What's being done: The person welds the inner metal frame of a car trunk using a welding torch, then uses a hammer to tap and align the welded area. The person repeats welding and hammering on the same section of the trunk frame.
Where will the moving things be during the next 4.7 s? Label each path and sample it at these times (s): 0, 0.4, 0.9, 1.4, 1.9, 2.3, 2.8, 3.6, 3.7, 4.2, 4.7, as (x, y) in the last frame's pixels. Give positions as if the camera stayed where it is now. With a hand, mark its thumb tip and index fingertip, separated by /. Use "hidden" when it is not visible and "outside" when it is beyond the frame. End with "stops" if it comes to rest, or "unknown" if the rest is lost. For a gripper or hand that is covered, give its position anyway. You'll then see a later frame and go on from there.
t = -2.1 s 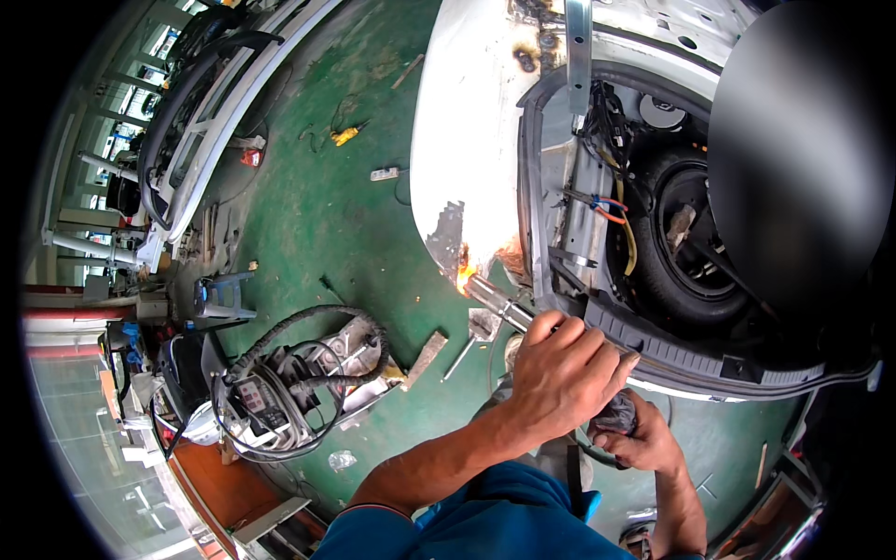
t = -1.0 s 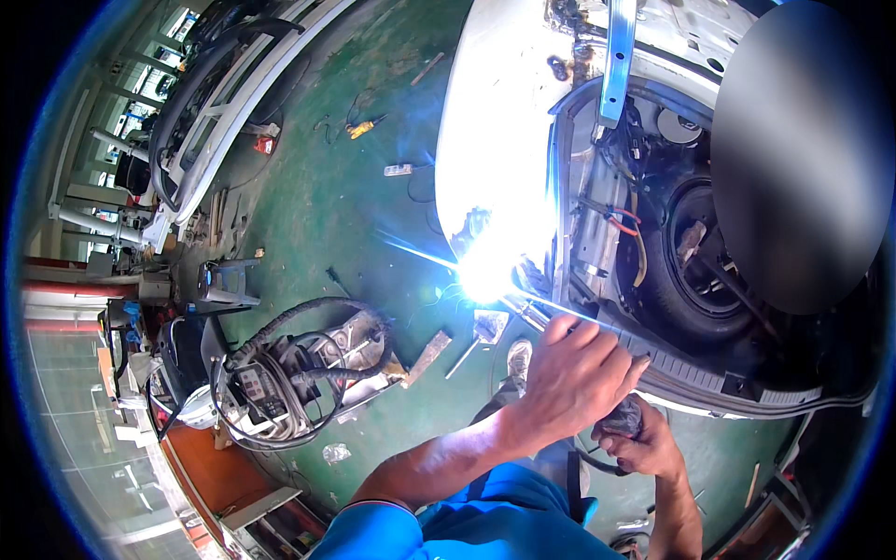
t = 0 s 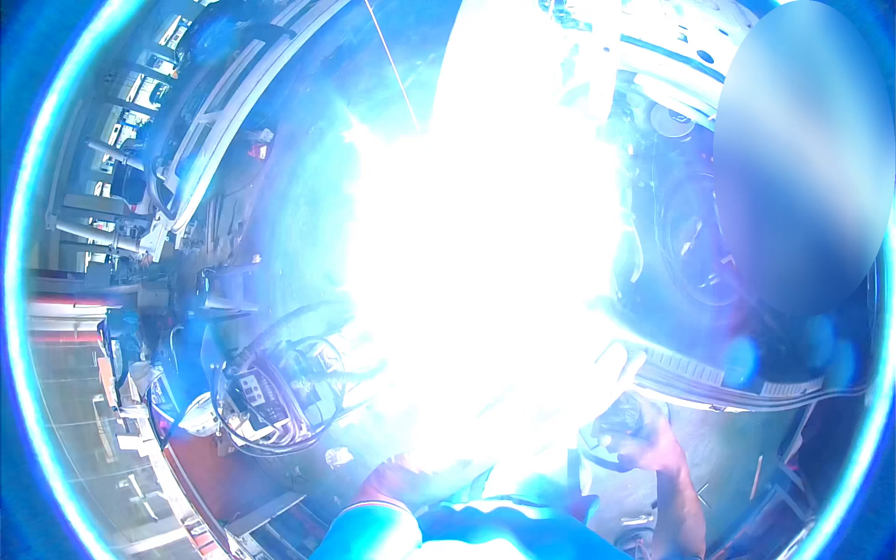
welding torch with metal nozzle: (567, 344) (552, 333) (550, 332) (552, 336) (584, 384) (556, 420) (542, 396) (544, 345) (543, 344) stops
left hand: (634, 359)/(609, 366) (635, 360)/(613, 368) (632, 361)/(611, 366) (630, 359)/(608, 365) (552, 466)/(554, 451) (536, 461)/(545, 439) (618, 462)/(625, 439) (631, 376)/(606, 378) (628, 374)/(603, 379) (628, 370)/(603, 375) (628, 368)/(606, 369)
right hand: (600, 442)/(606, 414) (603, 446)/(606, 414) (601, 443)/(605, 413) (598, 446)/(603, 411) (620, 465)/(632, 431) (628, 466)/(622, 434) (600, 467)/(615, 432) (592, 456)/(606, 420) (591, 455)/(605, 420) (590, 453)/(605, 416) (590, 452)/(605, 411)

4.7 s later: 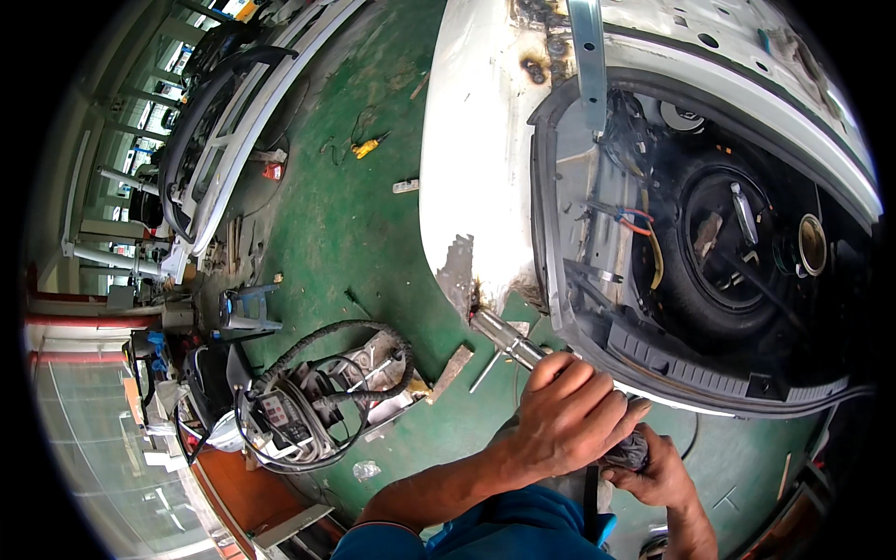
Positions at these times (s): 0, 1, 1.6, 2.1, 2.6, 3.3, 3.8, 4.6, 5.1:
welding torch with metal nozzle: (547, 368) (552, 417) (541, 384) (536, 371) (537, 371) (561, 392) (563, 439) (565, 407) (553, 363)
left hand: (638, 402)/(613, 405) (623, 472)/(627, 452) (633, 420)/(618, 410) (631, 405)/(613, 400) (630, 403)/(611, 401) (603, 498)/(610, 480) (575, 493)/(580, 474) (628, 459)/(635, 437) (646, 403)/(626, 393)
right hand: (602, 481)/(619, 438) (600, 501)/(616, 461) (602, 485)/(618, 442) (601, 478)/(616, 437) (601, 476)/(615, 438) (611, 488)/(626, 446) (610, 505)/(628, 470) (603, 497)/(624, 457) (610, 476)/(627, 429)

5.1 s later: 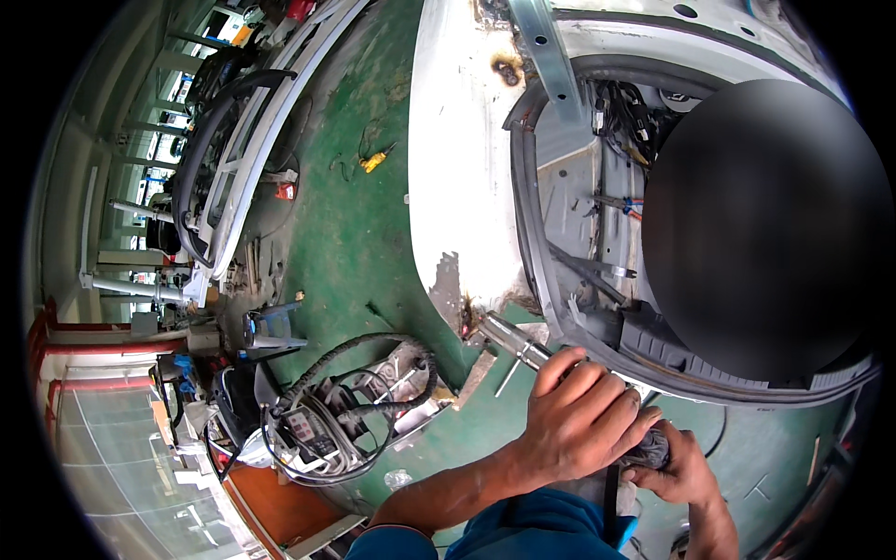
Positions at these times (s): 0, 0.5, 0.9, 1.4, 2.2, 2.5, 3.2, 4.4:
welding torch with metal nozzle: (557, 371) (557, 359) (565, 362) (571, 350) (571, 350) (571, 351) (571, 347) (577, 351)
left hand: (652, 411)/(630, 401) (649, 394)/(628, 386) (653, 395)/(635, 388) (656, 383)/(632, 386) (656, 382)/(631, 386) (656, 386)/(630, 386) (653, 381)/(632, 382) (661, 388)/(636, 392)
right hand: (622, 483)/(640, 433) (624, 473)/(640, 428) (630, 472)/(644, 432) (636, 465)/(642, 432) (636, 466)/(642, 433) (638, 465)/(642, 432) (635, 465)/(639, 430) (642, 473)/(648, 435)

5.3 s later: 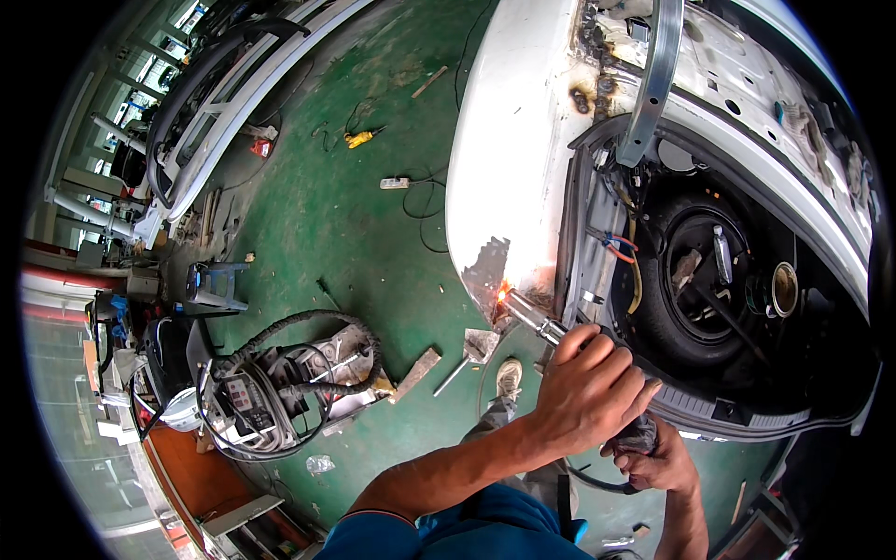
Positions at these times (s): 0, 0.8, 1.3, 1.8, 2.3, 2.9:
welding torch with metal nozzle: (571, 346) (574, 358) (571, 354) (568, 349) (569, 351) (564, 364)
left hand: (651, 385)/(627, 384) (651, 397)/(636, 389) (648, 392)/(633, 386) (647, 389)/(631, 382) (643, 388)/(631, 385) (643, 403)/(632, 396)

